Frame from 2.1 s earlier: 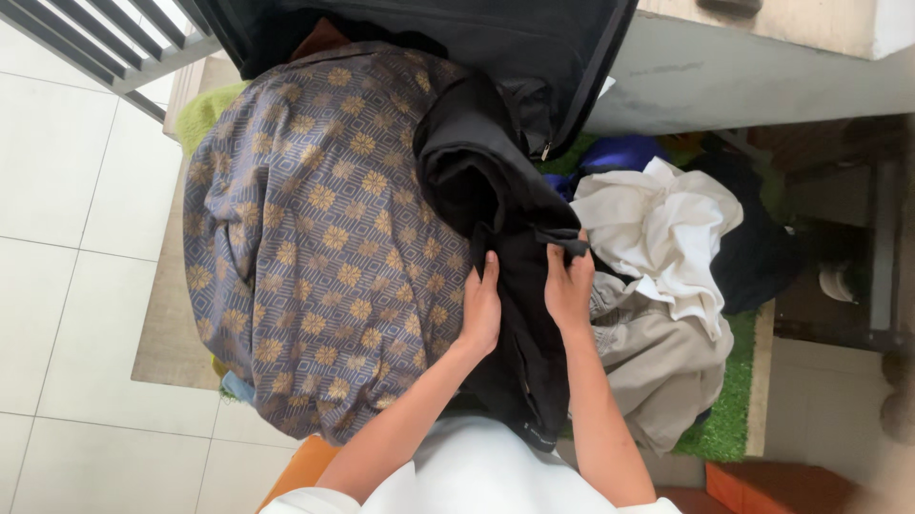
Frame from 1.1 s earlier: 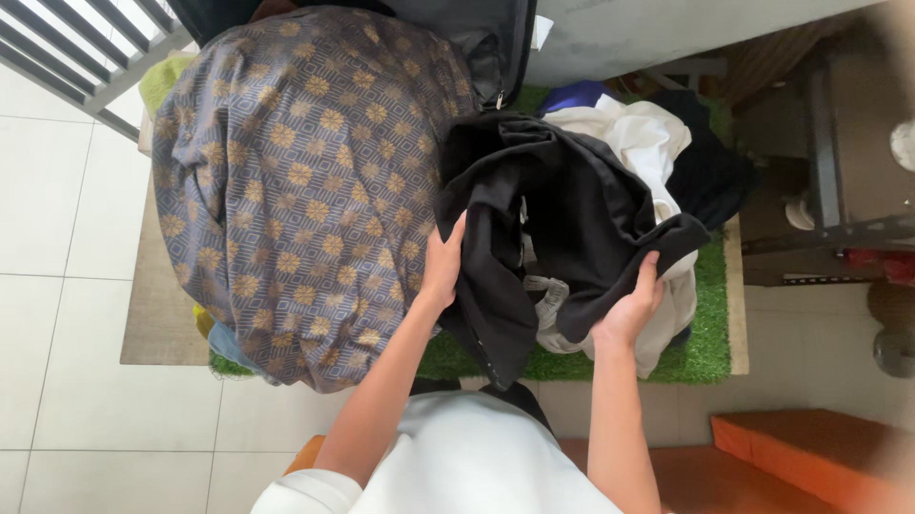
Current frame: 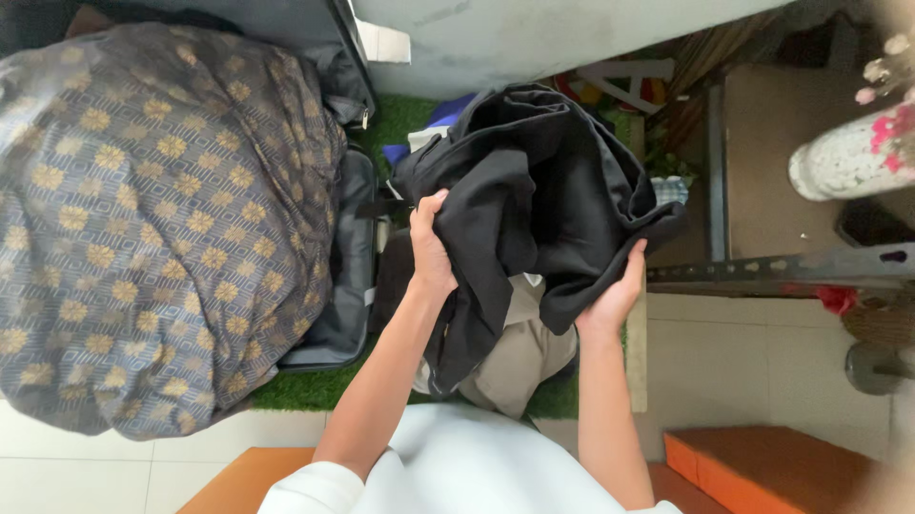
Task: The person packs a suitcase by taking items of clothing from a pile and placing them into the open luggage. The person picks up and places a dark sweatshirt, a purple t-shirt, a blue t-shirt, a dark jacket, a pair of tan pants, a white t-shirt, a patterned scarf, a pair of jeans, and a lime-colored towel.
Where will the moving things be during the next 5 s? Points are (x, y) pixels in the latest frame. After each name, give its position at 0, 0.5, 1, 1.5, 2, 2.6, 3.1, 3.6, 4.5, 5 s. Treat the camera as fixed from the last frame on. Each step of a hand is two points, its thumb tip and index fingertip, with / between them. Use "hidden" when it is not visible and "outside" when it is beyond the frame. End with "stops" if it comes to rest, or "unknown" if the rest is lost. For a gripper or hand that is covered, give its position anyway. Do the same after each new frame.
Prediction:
black garment: (532, 200) (535, 180) (523, 181) (520, 171) (504, 159) (512, 147) (516, 158) stops
left hand: (438, 193)/(451, 189) (477, 146)/(476, 139) (467, 248)/(435, 215) (459, 219)/(452, 208) (494, 221)/(477, 181) (455, 201)/(431, 166) (455, 211)/(434, 175) (455, 259)/(450, 231) (470, 362)/(464, 329) (408, 384)/(407, 353)
right hand: (646, 242)/(622, 211) (634, 213)/(617, 195) (617, 233)/(662, 229) (516, 217)/(531, 194) (478, 207)/(488, 190) (545, 222)/(570, 189) (542, 229)/(568, 195) (551, 244)/(549, 225) (493, 353)/(490, 328) (440, 366)/(438, 341)

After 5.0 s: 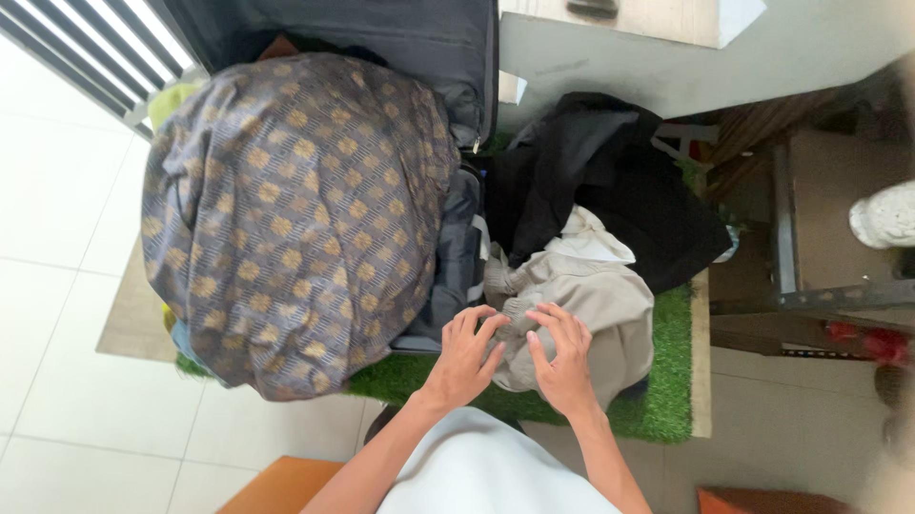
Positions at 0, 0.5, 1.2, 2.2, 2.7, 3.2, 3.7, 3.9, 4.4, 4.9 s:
purple and gold patterned shirt: (297, 223) (297, 223) (297, 223) (297, 223) (313, 221) (338, 244) (402, 290) (433, 292) (486, 285) (523, 283)
left hand: (502, 351)/(504, 321) (403, 326)/(405, 295) (366, 311)/(366, 281) (339, 226)/(326, 187) (346, 230)/(350, 210) (398, 250)/(392, 263) (470, 268)/(463, 280) (501, 269)/(495, 278) (555, 274)/(548, 260) (559, 344)/(526, 257)
right hand: (530, 337)/(529, 315) (436, 324)/(437, 300) (382, 306)/(382, 282) (379, 242)/(388, 209) (389, 234)/(388, 221) (450, 260)/(447, 268) (518, 272)/(514, 298) (549, 276)/(537, 298) (607, 268)/(585, 285) (666, 262)/(639, 273)

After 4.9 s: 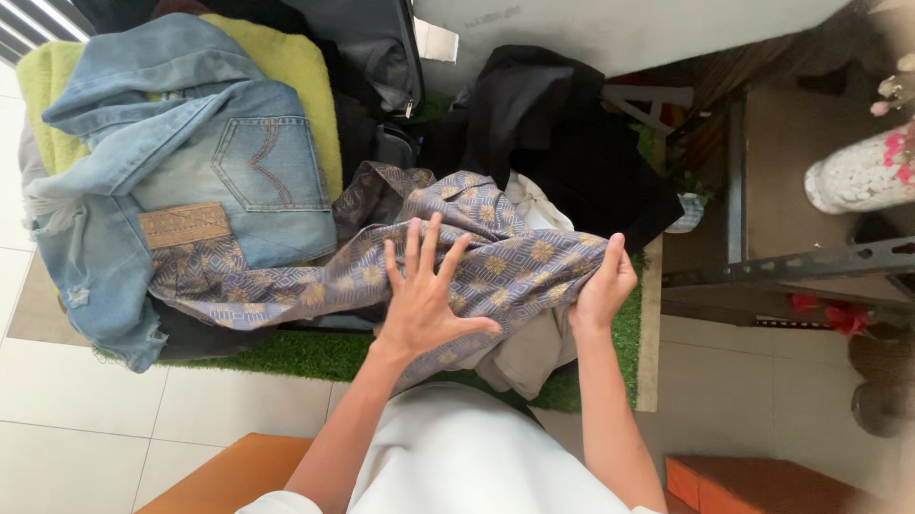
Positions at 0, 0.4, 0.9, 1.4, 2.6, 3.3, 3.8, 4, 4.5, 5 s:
purple and gold patterned shirt: (465, 264) (488, 262) (514, 240) (524, 233) (559, 224) (539, 239) (546, 213) (535, 211) (531, 212) (514, 206)
left hand: (498, 329)/(464, 237) (502, 293)/(477, 232) (539, 247)/(529, 222) (564, 237)/(543, 204) (513, 185)/(523, 197) (488, 251)/(481, 229) (504, 240)/(486, 200) (482, 235)/(473, 212) (469, 220)/(471, 209) (497, 227)/(478, 192)
right hand: (619, 240)/(591, 252) (654, 247)/(625, 256) (640, 262)/(606, 240) (613, 263)/(589, 242) (612, 243)/(617, 226) (574, 257)/(579, 244) (584, 248)/(603, 207) (600, 253)/(625, 222) (624, 267)/(633, 233) (519, 238)/(540, 199)

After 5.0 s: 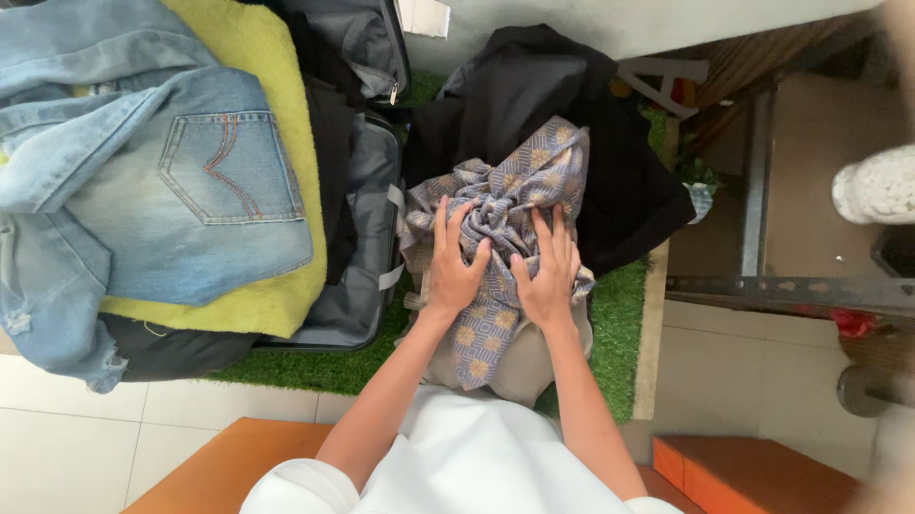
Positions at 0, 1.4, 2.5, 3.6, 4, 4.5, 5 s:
purple and gold patterned shirt: (508, 228) (508, 231) (509, 271) stops
light blue jeans: (131, 168) (131, 168) (131, 168) (131, 168) (131, 168) (149, 219) (167, 239)
left hand: (488, 243)/(468, 204) (484, 246)/(468, 211) (440, 292)/(444, 260) (226, 274)/(196, 224) (237, 268)/(212, 221) (233, 269)/(206, 222) (279, 273)/(274, 248)
right hand: (512, 256)/(537, 212) (516, 252)/(539, 219) (496, 285)/(512, 263) (251, 275)/(267, 224) (261, 266)/(276, 224) (262, 263)/(258, 242) (292, 272)/(300, 271)

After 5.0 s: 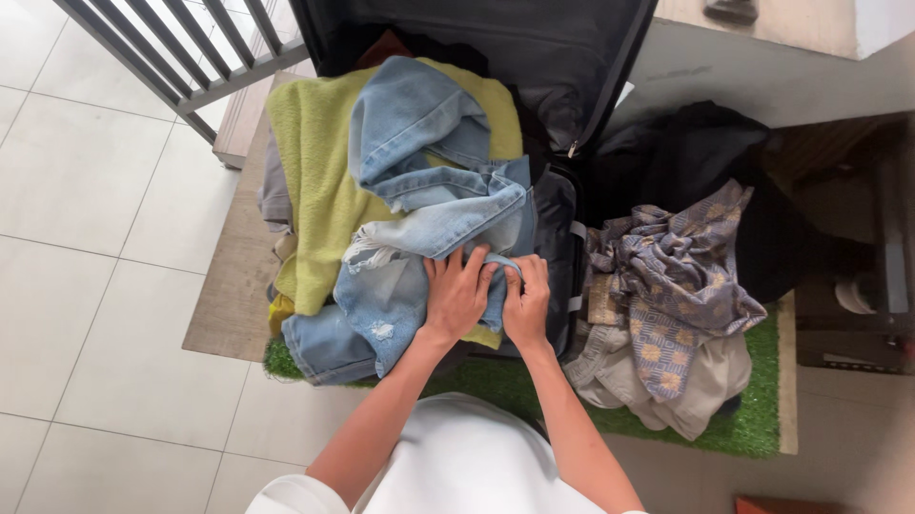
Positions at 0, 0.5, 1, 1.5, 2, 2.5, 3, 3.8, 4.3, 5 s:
light blue jeans: (436, 228) (502, 256) (612, 261) (676, 257) (645, 259) (630, 257) (645, 256) (710, 250) (666, 229) (648, 231)
left hand: (493, 266)/(485, 247) (566, 279)/(559, 263) (638, 287)/(646, 258) (687, 290)/(707, 257) (675, 299)/(701, 267) (653, 304)/(672, 298) (611, 266)/(608, 233) (653, 235)/(650, 237) (588, 238)/(593, 233) (565, 249)/(583, 254)
right hand: (506, 265)/(507, 266) (579, 281)/(570, 286) (676, 281)/(662, 289) (736, 280)/(725, 278) (715, 281)/(700, 277) (719, 274)/(703, 279) (719, 272)/(702, 279) (796, 279)/(784, 268) (685, 258)/(710, 231) (669, 268)/(683, 238)

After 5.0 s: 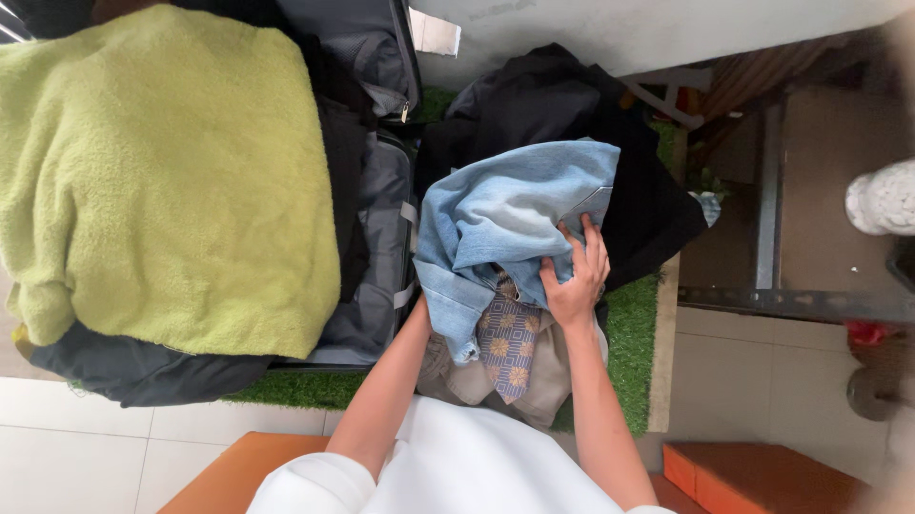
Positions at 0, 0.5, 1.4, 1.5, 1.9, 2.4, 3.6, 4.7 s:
light blue jeans: (515, 221) (509, 235) (520, 225) (521, 225) (526, 229) (523, 234) (477, 272) (477, 272)
left hand: (444, 234)/(472, 236) (381, 260)/(420, 238) (452, 277)/(442, 262) (452, 284)/(444, 271) (457, 280)/(438, 249) (455, 274)/(439, 250) (351, 322)/(355, 292) (227, 264)/(207, 224)
right hand: (544, 262)/(561, 226) (544, 272)/(585, 237) (517, 299)/(571, 265) (518, 299)/(572, 266) (521, 298)/(575, 267) (522, 299)/(577, 269) (399, 306)/(418, 277) (284, 277)/(289, 241)

